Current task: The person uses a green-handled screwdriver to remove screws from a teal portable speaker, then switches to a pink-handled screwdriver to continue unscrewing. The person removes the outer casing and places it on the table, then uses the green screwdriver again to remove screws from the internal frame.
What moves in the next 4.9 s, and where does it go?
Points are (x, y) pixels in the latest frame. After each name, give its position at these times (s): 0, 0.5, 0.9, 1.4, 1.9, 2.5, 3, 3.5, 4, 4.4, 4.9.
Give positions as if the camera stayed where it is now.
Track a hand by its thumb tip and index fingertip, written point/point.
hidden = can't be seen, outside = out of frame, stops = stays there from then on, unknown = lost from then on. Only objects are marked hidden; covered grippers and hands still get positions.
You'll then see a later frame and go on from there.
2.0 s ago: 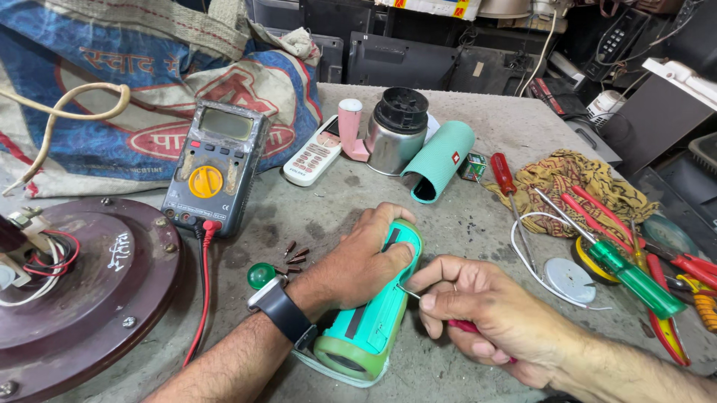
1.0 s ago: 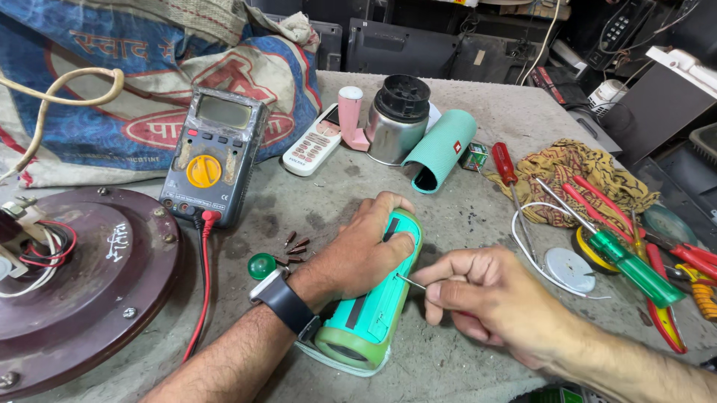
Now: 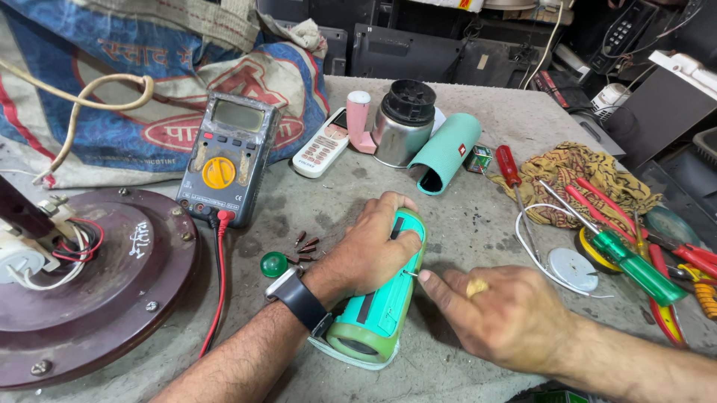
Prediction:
teal portable speaker body: (381, 293) (379, 289) (376, 289) (376, 295) (369, 289) (368, 289) (370, 289) (369, 281) (375, 280) (375, 283) (376, 286)
pink-handled screwdriver: (413, 275) (462, 295) (408, 273) (412, 278) (455, 289) (406, 278) (402, 274) (444, 282) (448, 239) (448, 241) (451, 244)
green speaker casing with strap: (403, 305) (400, 302) (398, 299) (399, 307) (391, 301) (390, 299) (392, 299) (392, 290) (399, 286) stops
left hand: (413, 240)/(408, 210) (407, 234)/(403, 203) (408, 233)/(403, 201) (406, 238)/(401, 207) (398, 234)/(396, 204) (399, 235)/(396, 202) (397, 235)/(392, 206) (405, 231)/(386, 200) (392, 220)/(373, 196) stops
right hand: (443, 294)/(428, 280) (438, 281)/(423, 278) (429, 293)/(418, 281) (424, 295)/(421, 288) (448, 273)/(433, 268) (431, 299)/(423, 283) (428, 296)/(418, 278) (455, 240)/(480, 233) (494, 225)/(489, 209) (484, 227)/(505, 229) (498, 236)/(510, 229)

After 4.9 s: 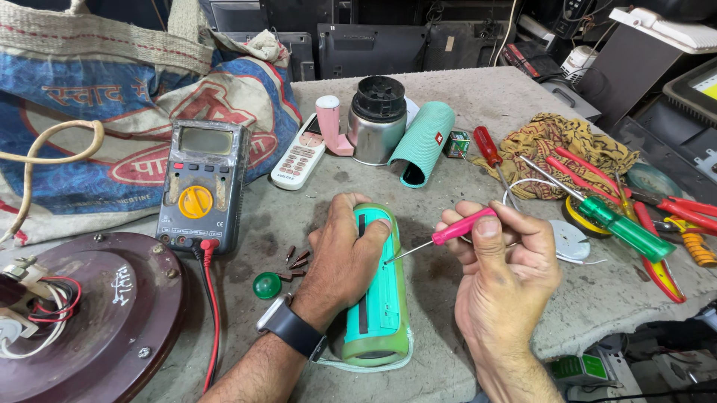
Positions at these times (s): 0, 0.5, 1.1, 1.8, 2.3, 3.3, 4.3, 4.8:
pink-handled screwdriver: (444, 235) (445, 246) (446, 247) (445, 247) (444, 242) hidden hidden (579, 271)
green speaker casing with strap: (401, 289) (402, 289) (400, 288) (400, 287) (400, 286) (410, 288) (389, 286) (416, 290)
left hand: (382, 224)/(361, 202) (381, 225)/(361, 203) (381, 225)/(359, 201) (379, 225)/(359, 204) (379, 224)/(358, 204) (384, 220)/(367, 202) (371, 223)/(355, 205) (401, 259)/(377, 190)
right hand: (488, 221)/(499, 211) (490, 234)/(504, 227) (494, 232)/(497, 222) (495, 229)/(498, 214) (493, 230)/(492, 208) (405, 264)/(404, 251) (473, 188)/(491, 201) (594, 252)/(587, 239)

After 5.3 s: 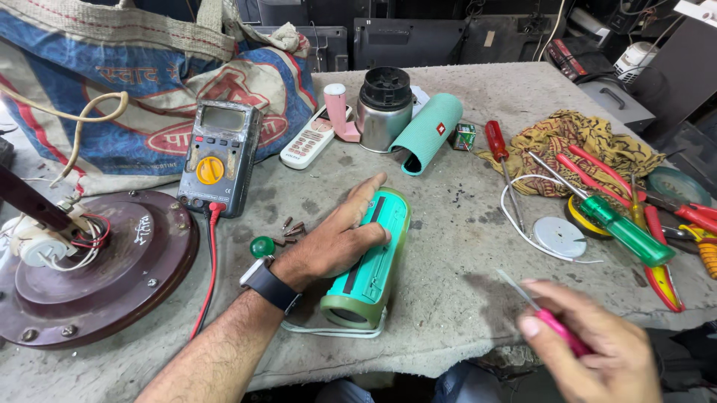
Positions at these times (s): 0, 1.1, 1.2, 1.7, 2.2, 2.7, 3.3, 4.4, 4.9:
teal portable speaker body: (367, 261) (379, 271) (375, 275) (372, 273) (378, 264) (376, 241) (381, 246) (386, 252) (385, 246)
pink-handled screwdriver: (547, 319) (399, 181) (405, 186) (419, 184) (427, 180) (498, 190) (448, 308) (446, 318) (409, 287)
green speaker casing with strap: (392, 269) (396, 297) (394, 295) (396, 285) (403, 276) (402, 249) (406, 251) (409, 258) (409, 253)
left hand: (382, 235)/(377, 175) (407, 268)/(366, 172) (407, 265)/(379, 194) (402, 256)/(402, 236) (407, 248)/(406, 237) (393, 222)/(390, 213) (405, 229)/(389, 203) (408, 232)/(390, 215) (405, 228)/(385, 212)
right hand: (531, 328)/(533, 294) (413, 191)/(395, 215) (407, 198)/(397, 220) (409, 196)/(400, 219) (421, 192)/(419, 221) (487, 189)/(488, 165) (438, 316)/(437, 293) (424, 295)/(411, 295) (431, 297)/(419, 295)

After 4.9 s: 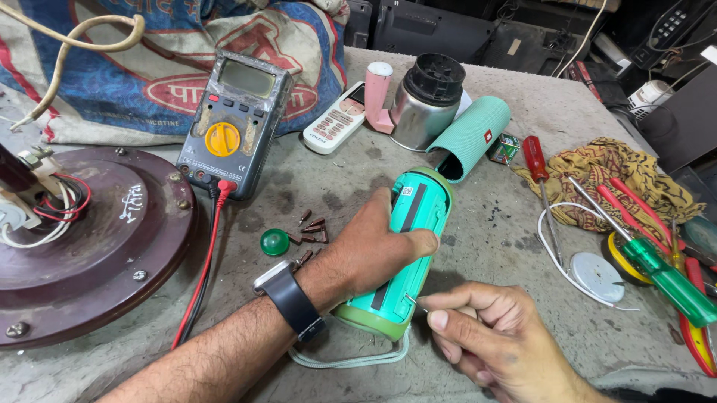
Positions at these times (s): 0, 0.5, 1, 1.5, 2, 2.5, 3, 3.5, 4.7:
pink-handled screwdriver: (419, 302) (414, 295) (468, 315) (472, 335) (416, 290) (477, 300) (470, 323) (428, 302) (417, 295)
left hand: (431, 240)/(404, 216) (431, 238)/(395, 215) (430, 235)/(406, 216) (435, 241)/(414, 226) (432, 234)/(402, 215) (433, 236)/(400, 215) (433, 242)/(401, 218) (430, 238)/(395, 217) (430, 235)/(396, 215)
right hand: (443, 318)/(429, 313) (445, 320)/(428, 295) (450, 325)/(430, 285) (450, 313)/(438, 309) (469, 331)/(438, 294) (495, 283)/(456, 283) (467, 312)/(463, 342) (457, 318)/(450, 296) (447, 320)/(436, 301)

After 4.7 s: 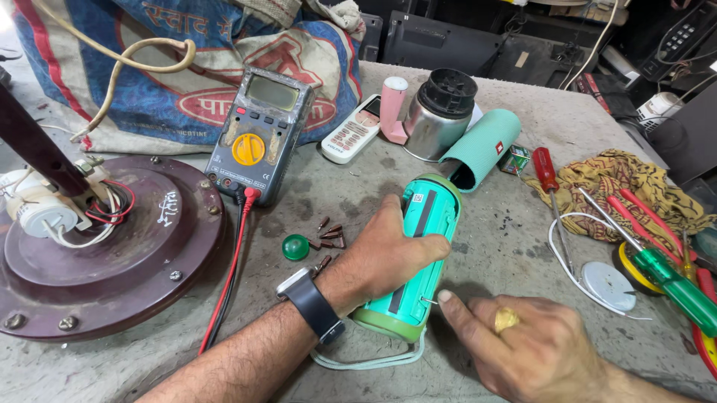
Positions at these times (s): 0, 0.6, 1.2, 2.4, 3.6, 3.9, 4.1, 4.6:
pink-handled screwdriver: (430, 301) (433, 300) (486, 328) (481, 323) (476, 318) (473, 314) (488, 316) (448, 303)
right hand: (460, 327)/(449, 308) (468, 326)/(456, 309) (484, 309)/(477, 348) (458, 334)/(472, 319) (453, 327)/(465, 325) (475, 302)/(471, 291) (469, 318)/(482, 293) (470, 309)/(470, 297)

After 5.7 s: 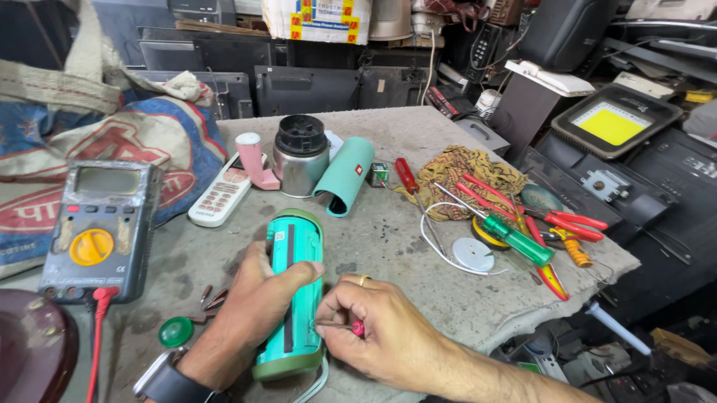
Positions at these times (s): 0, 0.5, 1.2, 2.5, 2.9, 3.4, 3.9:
teal portable speaker body: (291, 293) (285, 292) (266, 297) (253, 266) (262, 288) (264, 297) (281, 311)
pink-handled screwdriver: (355, 328) (326, 269) (290, 196) hidden (515, 135) hidden hidden
green speaker casing with strap: (320, 291) (315, 293) (290, 302) (360, 322) (450, 174) (437, 174) (427, 191)
left hand: (316, 260)/(290, 253) (310, 259)/(301, 254) (276, 259)/(301, 255) (238, 213)/(269, 233) (258, 229)/(280, 225) (266, 238)/(292, 231) (300, 265)/(315, 259)
right hand: (320, 333)/(328, 320) (396, 220)/(405, 223) (305, 195)/(301, 215) (367, 236)/(352, 220) (497, 139)/(483, 140) (473, 153)/(476, 172) (452, 165)/(456, 159)

